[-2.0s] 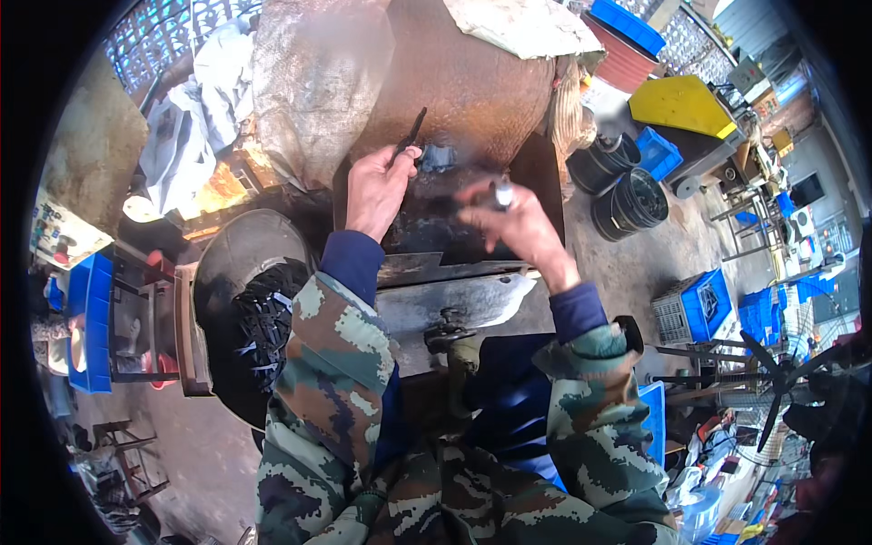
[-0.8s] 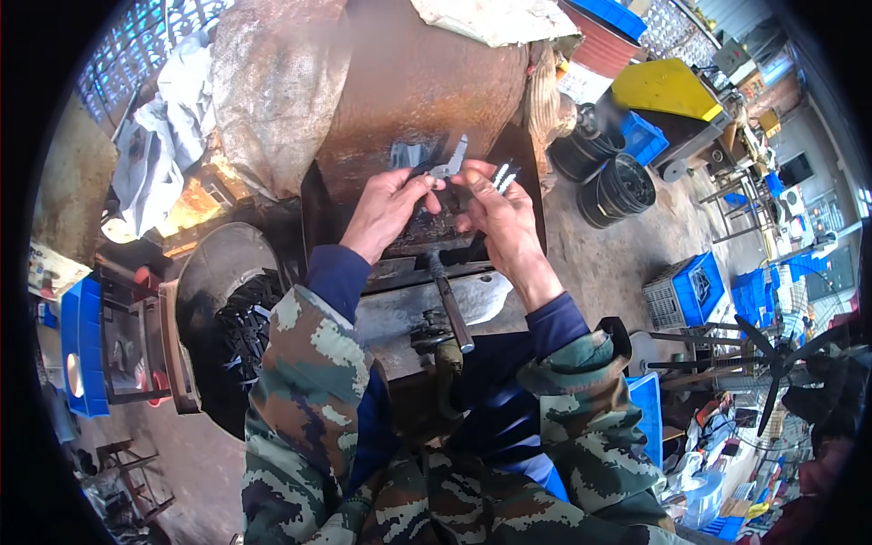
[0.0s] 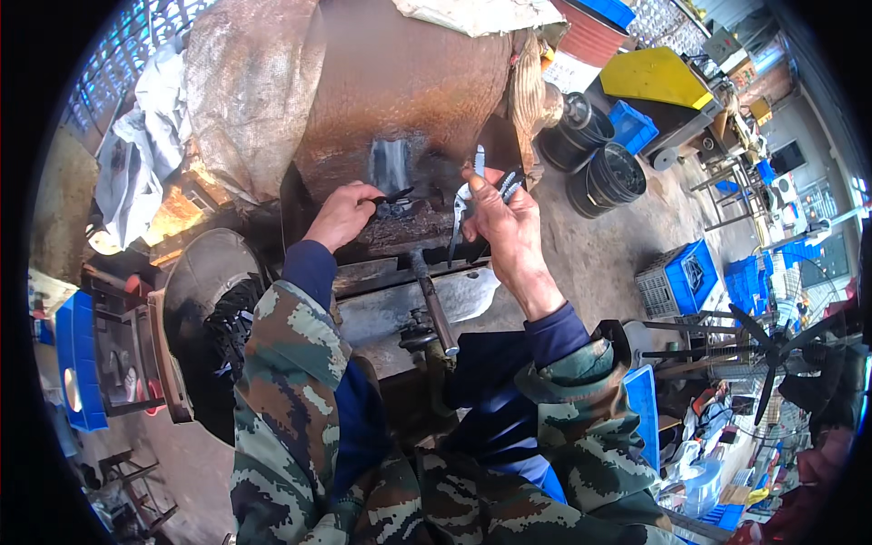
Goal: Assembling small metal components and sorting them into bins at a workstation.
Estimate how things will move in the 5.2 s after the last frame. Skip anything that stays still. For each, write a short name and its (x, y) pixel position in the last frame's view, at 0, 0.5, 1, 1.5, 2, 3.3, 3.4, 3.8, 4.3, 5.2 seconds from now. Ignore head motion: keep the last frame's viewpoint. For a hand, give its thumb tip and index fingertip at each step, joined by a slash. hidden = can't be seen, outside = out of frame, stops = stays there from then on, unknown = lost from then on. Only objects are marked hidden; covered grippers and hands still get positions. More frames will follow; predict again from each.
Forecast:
pivoting grinder fixture with steel lever handle: (418, 260) (418, 260) (418, 260) (411, 267) (423, 174) (409, 142) (420, 134) (413, 138) stops
bunch of flat metal plier parts: (504, 191) (507, 199) (507, 246) (443, 314) (459, 142) (451, 101) (462, 95) (454, 93) stops
left hand: (370, 205)/(379, 198) (377, 207)/(380, 202) (349, 192)/(351, 186) (335, 176)/(338, 174) (380, 170)/(384, 168) (239, 234)/(246, 219) (216, 279)/(221, 273) (245, 345)/(230, 328) (245, 354)/(237, 346) (242, 374)/(238, 370)
right hand: (475, 179)/(466, 178) (481, 184)/(471, 184) (480, 218)/(482, 228) (444, 314)/(423, 300) (424, 127)/(435, 131) (416, 86)/(426, 90) (423, 80)/(432, 82) (417, 83)/(424, 86) stops

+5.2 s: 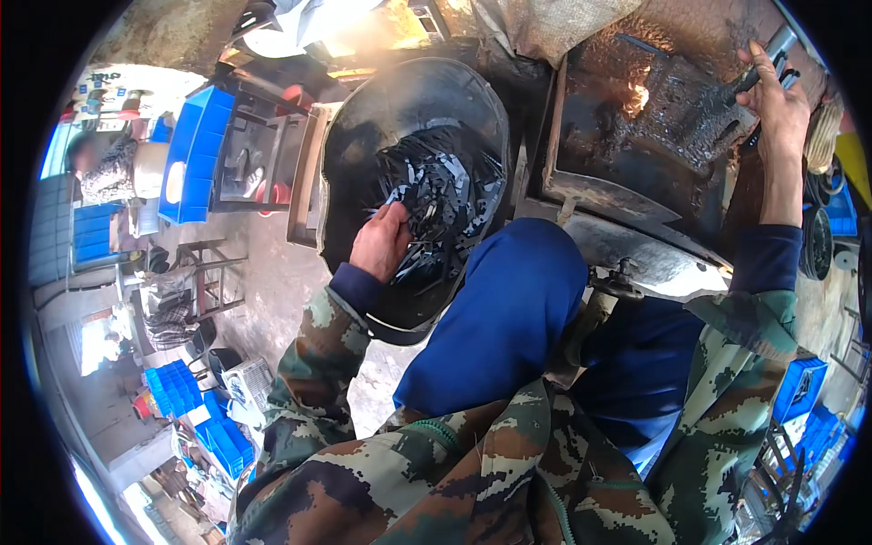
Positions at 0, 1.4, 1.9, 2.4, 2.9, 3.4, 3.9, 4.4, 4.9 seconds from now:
pivoting grinder fixture with steel lever handle: (726, 94) (723, 94) (726, 96) (722, 96) (723, 92) (709, 97) (722, 96) (721, 104) (702, 93)
bunch of flat metal plier parts: (779, 90) (779, 86) (781, 87) (778, 87) (776, 84) (770, 77) (784, 79) (793, 88) (781, 170)
flat angled metal plier part: hidden (412, 259) (428, 237) (408, 240) (451, 186) (796, 149) (782, 135) (792, 128) (772, 98)
flat angled metal plier part: hidden hidden hidden hidden (443, 198) (815, 160) (799, 157) (807, 137) (773, 104)
left hand: (402, 227)/(401, 222) (408, 266)/(413, 252) (430, 246)/(431, 229) (406, 249)/(411, 251) (440, 211)/(450, 209) (765, 166)/(775, 151) (781, 154)/(775, 165) (791, 151)/(784, 132) (760, 123)/(750, 100)
right hand: (753, 48)/(749, 54) (753, 48)/(745, 52) (751, 49)/(746, 56) (752, 47)/(747, 53) (753, 46)/(748, 48) (742, 49)/(741, 50) (755, 50)/(755, 52) (765, 60)/(763, 54) (762, 74)/(758, 70)

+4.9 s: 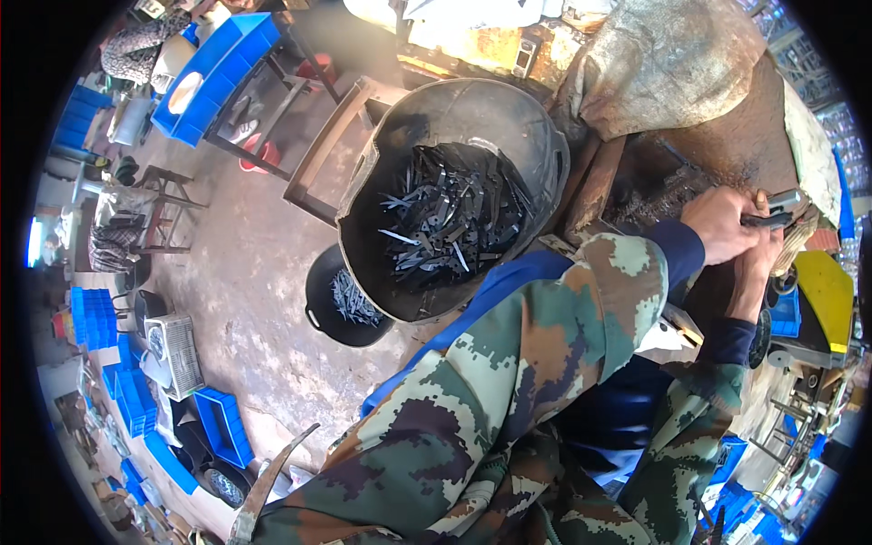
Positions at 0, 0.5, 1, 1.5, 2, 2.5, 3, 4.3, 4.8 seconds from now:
pivoting grinder fixture with steel lever handle: (708, 199) (688, 311) (675, 302) (675, 302) (675, 302) (675, 302) (675, 302) (675, 297) (719, 249)
bunch of flat metal plier parts: (754, 269) (707, 336) (699, 328) (746, 288) (745, 292) (750, 309) (746, 311) (652, 344) (738, 259)
flat angled metal plier part: hidden hidden hidden (715, 227) (731, 263) (736, 284) (737, 283) hidden hidden
flat angled metal plier part: (766, 219) (735, 212) (676, 221) (706, 206) (708, 202) (674, 217) (673, 234) hidden hidden
flat angled metal plier part: (766, 223) (716, 226) (676, 228) (700, 207) (703, 201) (675, 209) (672, 216) (656, 165) (686, 165)
left hand: (753, 234)/(749, 217) (724, 225)/(704, 222) (667, 222)/(663, 215) (703, 224)/(697, 223) (710, 224)/(703, 226) (665, 217)/(664, 217) (667, 221)/(663, 222) (653, 181)/(644, 180) (682, 177)/(674, 167)
right hand: (761, 199)/(759, 195) (682, 329)/(694, 310) (685, 331)/(684, 313) (743, 268)/(737, 261) (743, 267)/(740, 261) (754, 286)/(745, 281) (756, 287)/(746, 284) (655, 352)/(660, 323) (731, 239)/(734, 234)

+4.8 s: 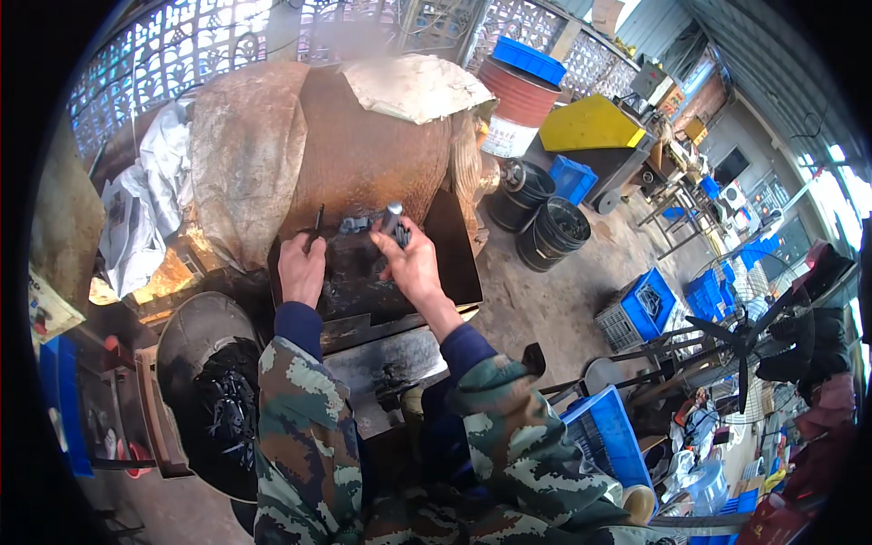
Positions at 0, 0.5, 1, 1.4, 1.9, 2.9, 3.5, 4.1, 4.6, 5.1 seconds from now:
pivoting grinder fixture with steel lever handle: (381, 251) (375, 224) (373, 226) (381, 204) stops
bunch of flat metal plier parts: (399, 238) (383, 186) (381, 186) (403, 176) (405, 178) (400, 177) stops
flat angled metal plier part: (315, 229) (323, 233) (329, 232) (350, 223) (203, 348) (218, 425) (217, 433) hidden hidden hidden
left hand: (317, 241)/(313, 238) (330, 233)/(329, 239) (332, 239)/(332, 248) (356, 221)/(350, 225) (213, 352)/(207, 346) (219, 437)/(210, 426) (221, 438)/(218, 436) (244, 428)/(250, 428) (242, 442)/(249, 442) (241, 444)/(241, 440)
right hand: (374, 238)/(381, 229) (361, 182)/(371, 175) (358, 184)/(370, 179) (374, 172)/(384, 171) (381, 165)/(383, 166) (371, 171)/(378, 170) stops

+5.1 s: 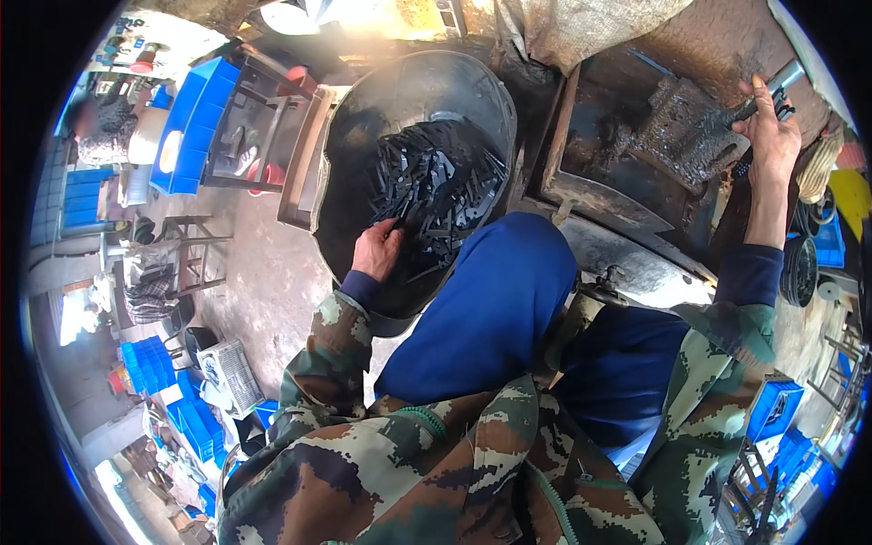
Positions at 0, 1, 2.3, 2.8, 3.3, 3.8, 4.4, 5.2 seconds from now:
flat angled metal plier part: hidden hidden hidden hidden hidden (390, 145) (398, 213) (670, 93)
left hand: (397, 231)/(399, 225) (429, 214)/(428, 195) (388, 186)/(372, 179) (391, 168)/(374, 166) (389, 166)/(370, 164) (393, 154)/(386, 153) (403, 209)/(397, 201) (659, 118)/(672, 124)

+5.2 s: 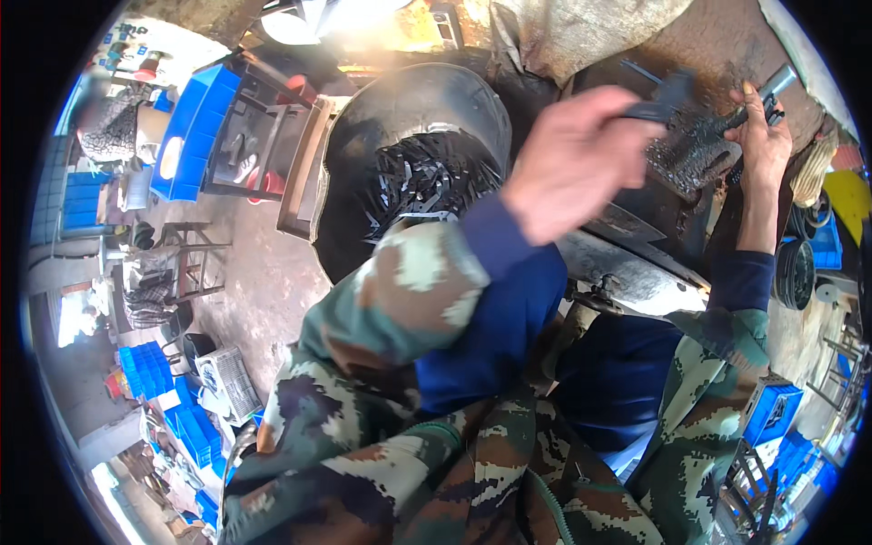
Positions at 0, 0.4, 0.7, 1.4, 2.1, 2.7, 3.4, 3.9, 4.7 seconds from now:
pivoting grinder fixture with steel lever handle: (722, 125) (714, 126) (713, 128) (709, 249) (669, 257) stops
bunch of flat metal plier parts: (768, 117) (776, 119) (777, 120) (730, 278) (693, 324) (782, 252) (772, 281) (753, 292) (658, 330)
flat angled metal plier part: hidden hidden hidden hidden hidden (756, 209) (755, 244) hidden hidden
flat angled metal plier part: (659, 106) (744, 123) (759, 131) (722, 128) (659, 154) (748, 189) (668, 163) (672, 176) hidden
left hand: (648, 131)/(661, 137) (729, 134)/(730, 143) (743, 146)/(734, 146) (712, 140)/(697, 139) (645, 158)/(640, 147) (741, 211)/(736, 225) (646, 159)/(658, 154) (656, 163)/(660, 157) (661, 127)/(663, 123)
right hand: (746, 87)/(744, 87) (750, 91)/(748, 89) (754, 96)/(751, 94) (707, 266)/(713, 238) (691, 327)/(689, 292) (776, 220)/(766, 202) (786, 243)/(769, 234) (796, 263)/(782, 254) (659, 337)/(655, 304)

